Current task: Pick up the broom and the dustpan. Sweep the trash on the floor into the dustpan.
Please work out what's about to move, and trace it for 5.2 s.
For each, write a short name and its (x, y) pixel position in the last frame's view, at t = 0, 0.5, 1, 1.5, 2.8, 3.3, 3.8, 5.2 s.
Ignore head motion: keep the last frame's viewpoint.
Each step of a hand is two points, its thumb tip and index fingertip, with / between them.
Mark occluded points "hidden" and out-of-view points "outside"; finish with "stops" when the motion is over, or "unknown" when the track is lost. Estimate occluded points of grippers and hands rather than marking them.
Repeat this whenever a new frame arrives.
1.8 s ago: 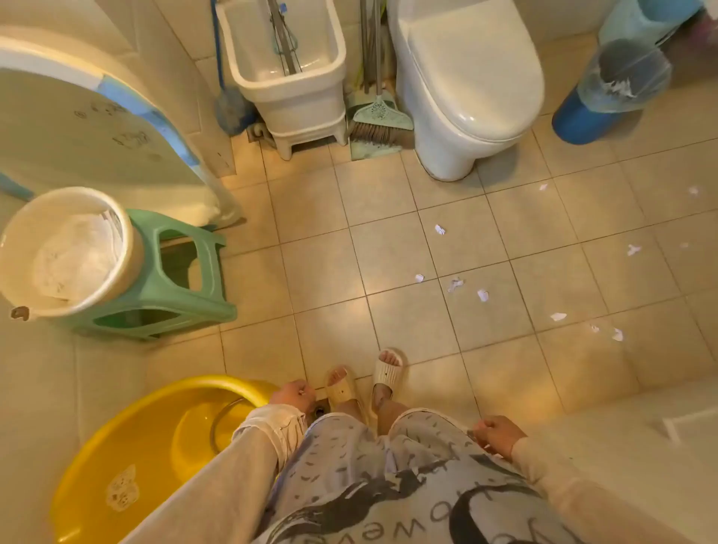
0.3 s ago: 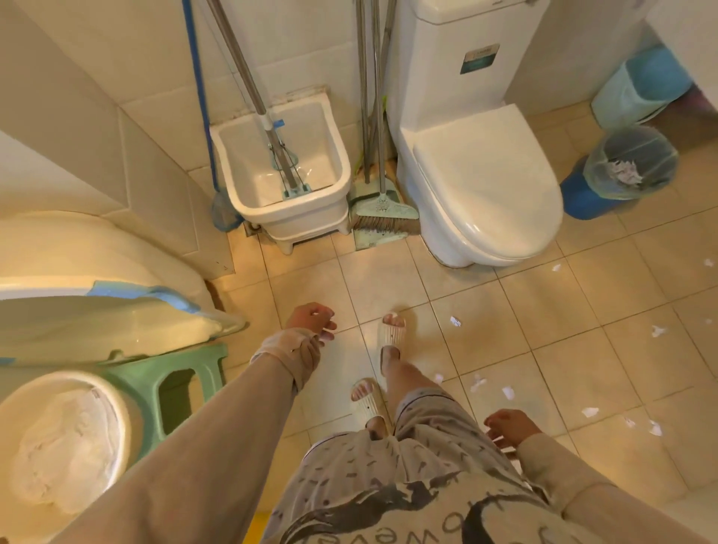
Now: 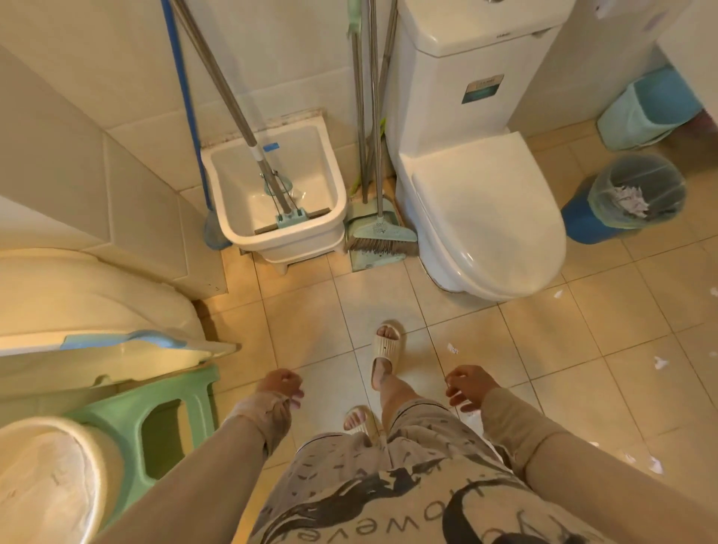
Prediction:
mint green broom with metal handle: (376, 146) (376, 146) (376, 146) (376, 146) (386, 50) (393, 141) (339, 169) (358, 447)
mint green long-handled dustpan: (374, 254) (374, 254) (374, 254) (374, 254) (367, 114) (382, 129) (330, 144) (351, 349)
left hand: (295, 380)/(299, 385) (279, 353)/(280, 356) (312, 199)/(316, 205) (325, 3)/(339, 6) (365, 13)/(369, 25) (402, 93)/(397, 100) (358, 99)/(353, 110) (387, 325)/(395, 318)
right hand: (448, 379)/(444, 382) (439, 266)/(431, 270) (424, 230)/(419, 233) (378, 55)/(373, 58) (381, 35)/(380, 26) (399, 126)/(398, 115) (328, 179)/(353, 172) (337, 444)/(328, 437)

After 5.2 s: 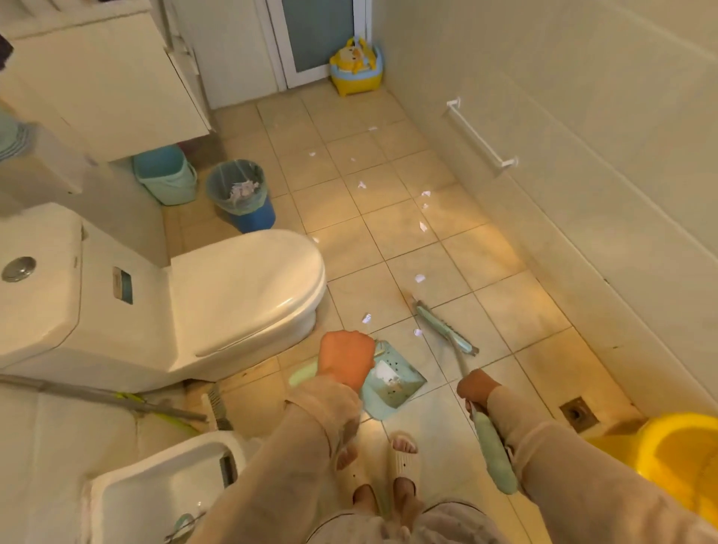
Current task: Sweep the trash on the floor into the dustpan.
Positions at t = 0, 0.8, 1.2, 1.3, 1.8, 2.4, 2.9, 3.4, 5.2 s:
mint green broom with metal handle: (463, 368) (463, 403) (430, 344) (420, 335) (401, 379) (448, 384) (514, 313) (486, 323) (518, 261)
mint green long-handled dustpan: (388, 379) (387, 387) (344, 367) (336, 365) (328, 364) (354, 348) (405, 314) (406, 302) (436, 263)
white paper scrap: (415, 300) (415, 300) (415, 300) (415, 300) (415, 300) (415, 300) (415, 300) (430, 284) hidden
left hand: (364, 347)/(356, 342) (342, 350)/(337, 343) (296, 334)/(282, 326) (292, 332)/(278, 327) (279, 333)/(270, 329) (319, 309)/(312, 302) (374, 268)/(364, 266) (374, 261)/(365, 260) (412, 218)/(406, 219)
right hand: (466, 388)/(463, 394) (493, 436)/(491, 433) (448, 368)/(446, 369) (428, 358)/(427, 363) (416, 402)/(414, 409) (470, 421)/(469, 419) (526, 338)/(525, 335) (503, 354)/(507, 348) (543, 275)/(545, 289)

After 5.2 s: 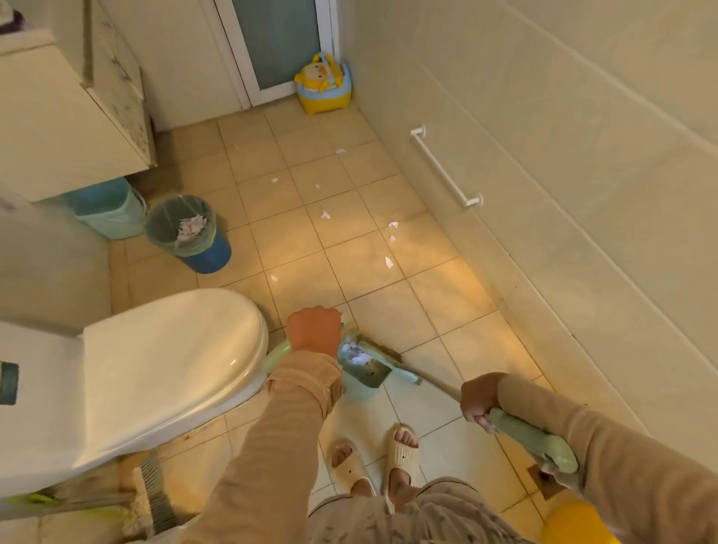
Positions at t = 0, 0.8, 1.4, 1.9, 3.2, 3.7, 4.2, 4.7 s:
mint green broom with metal handle: (447, 388) (444, 339) (485, 228) (463, 191) (472, 182) (468, 118) (468, 123) (468, 129)
mint green long-handled dustpan: (361, 368) (351, 348) (388, 248) (397, 207) (395, 195) (418, 161) (417, 158) (416, 165)
left hand: (325, 324)/(322, 320) (318, 297)/(306, 294) (349, 215)/(335, 218) (360, 177)/(347, 182) (365, 164)/(351, 165) (387, 145)/(376, 150) stops
right hand: (473, 414)/(476, 427) (460, 361)/(464, 359) (499, 243)/(500, 237) (474, 203)/(481, 208) (491, 198)/(495, 189) (481, 130)/(485, 124) unknown

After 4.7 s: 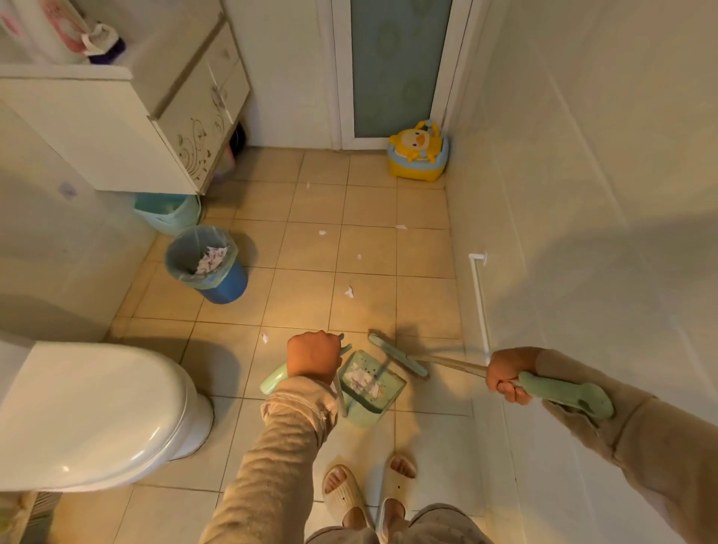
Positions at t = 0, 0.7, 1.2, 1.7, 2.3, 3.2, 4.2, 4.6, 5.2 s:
mint green broom with metal handle: (469, 368) (355, 317) (294, 257) (263, 258) (285, 299) (354, 239) (374, 239) (381, 240) (418, 181)
mint green long-handled dustpan: (369, 387) (295, 370) (250, 328) (239, 328) (241, 343) (281, 298) (312, 253) (312, 249) (346, 207)
left hand: (335, 349)/(323, 343) (228, 375)/(207, 380) (200, 337)/(185, 349) (182, 356)/(166, 367) (184, 354)/(172, 363) (228, 293)/(212, 299) (272, 235)/(260, 234) (269, 223)/(256, 221) (303, 181)/(288, 181)
right hand: (495, 388)/(497, 387) (378, 331)/(378, 330) (314, 261)/(311, 260) (284, 259)/(290, 265) (315, 294)/(317, 297) (376, 251)/(376, 245) unknown

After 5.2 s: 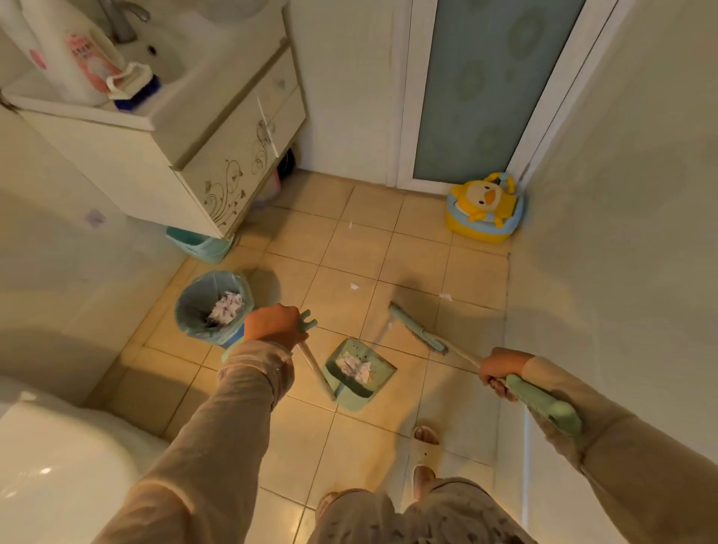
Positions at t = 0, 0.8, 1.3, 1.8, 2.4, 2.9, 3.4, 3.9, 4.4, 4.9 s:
mint green broom with metal handle: (469, 359) (451, 360) (474, 338) (527, 291) (521, 261) (511, 287) (493, 276) (439, 212) (405, 182) (424, 189)
mint green long-handled dustpan: (358, 372) (371, 337) (375, 334) (429, 299) (439, 266) (428, 267) (415, 268) (380, 244) (378, 221) (376, 228)
left hand: (306, 328)/(288, 318) (321, 301)/(306, 296) (333, 292)/(320, 287) (392, 261)/(379, 256) (411, 239)/(400, 237) (404, 235)/(395, 238) (383, 245)/(372, 243) (347, 235)/(333, 241) (349, 224)/(334, 233) (342, 221)/(327, 227)
right hand: (491, 380)/(491, 381) (479, 389)/(477, 388) (503, 362)/(507, 358) (543, 320)/(548, 319) (524, 281)/(530, 279) (546, 315)/(551, 304) (518, 301)/(522, 289) (466, 222)/(467, 211) (423, 185)/(426, 194) (447, 185)/(446, 178)

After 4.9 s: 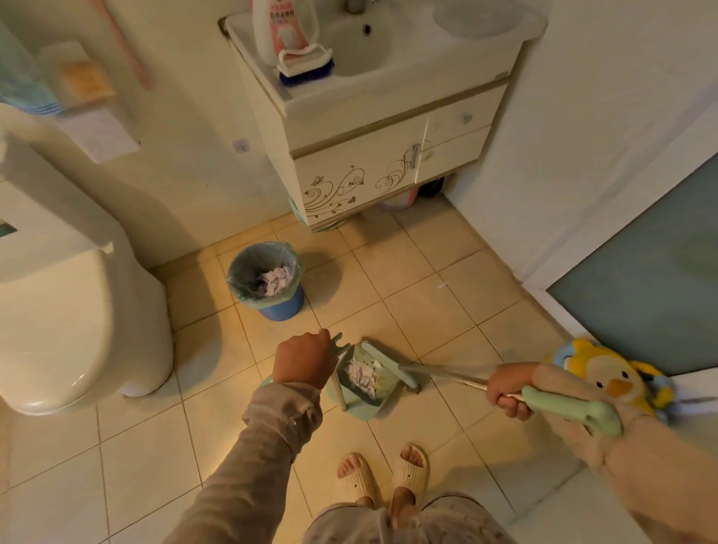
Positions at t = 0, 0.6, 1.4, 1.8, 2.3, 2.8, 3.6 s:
mint green broom with metal handle: (466, 380) (507, 355) (590, 231) (558, 250) (589, 267) (557, 270) (536, 217)
mint green long-handled dustpan: (366, 379) (402, 352) (501, 261) (493, 257) (487, 262) (482, 262) (476, 271)
left hand: (335, 344)/(321, 335) (375, 315)/(358, 310) (463, 239)/(447, 239) (457, 235)/(444, 235) (457, 234)/(444, 233) (459, 246)/(448, 249) (486, 329)/(467, 331)
right hand: (500, 401)/(499, 398) (530, 386)/(532, 384) (608, 252)/(616, 246) (579, 270)/(584, 283) (627, 285)/(639, 271) (581, 293)/(587, 290) (560, 221)/(569, 216)

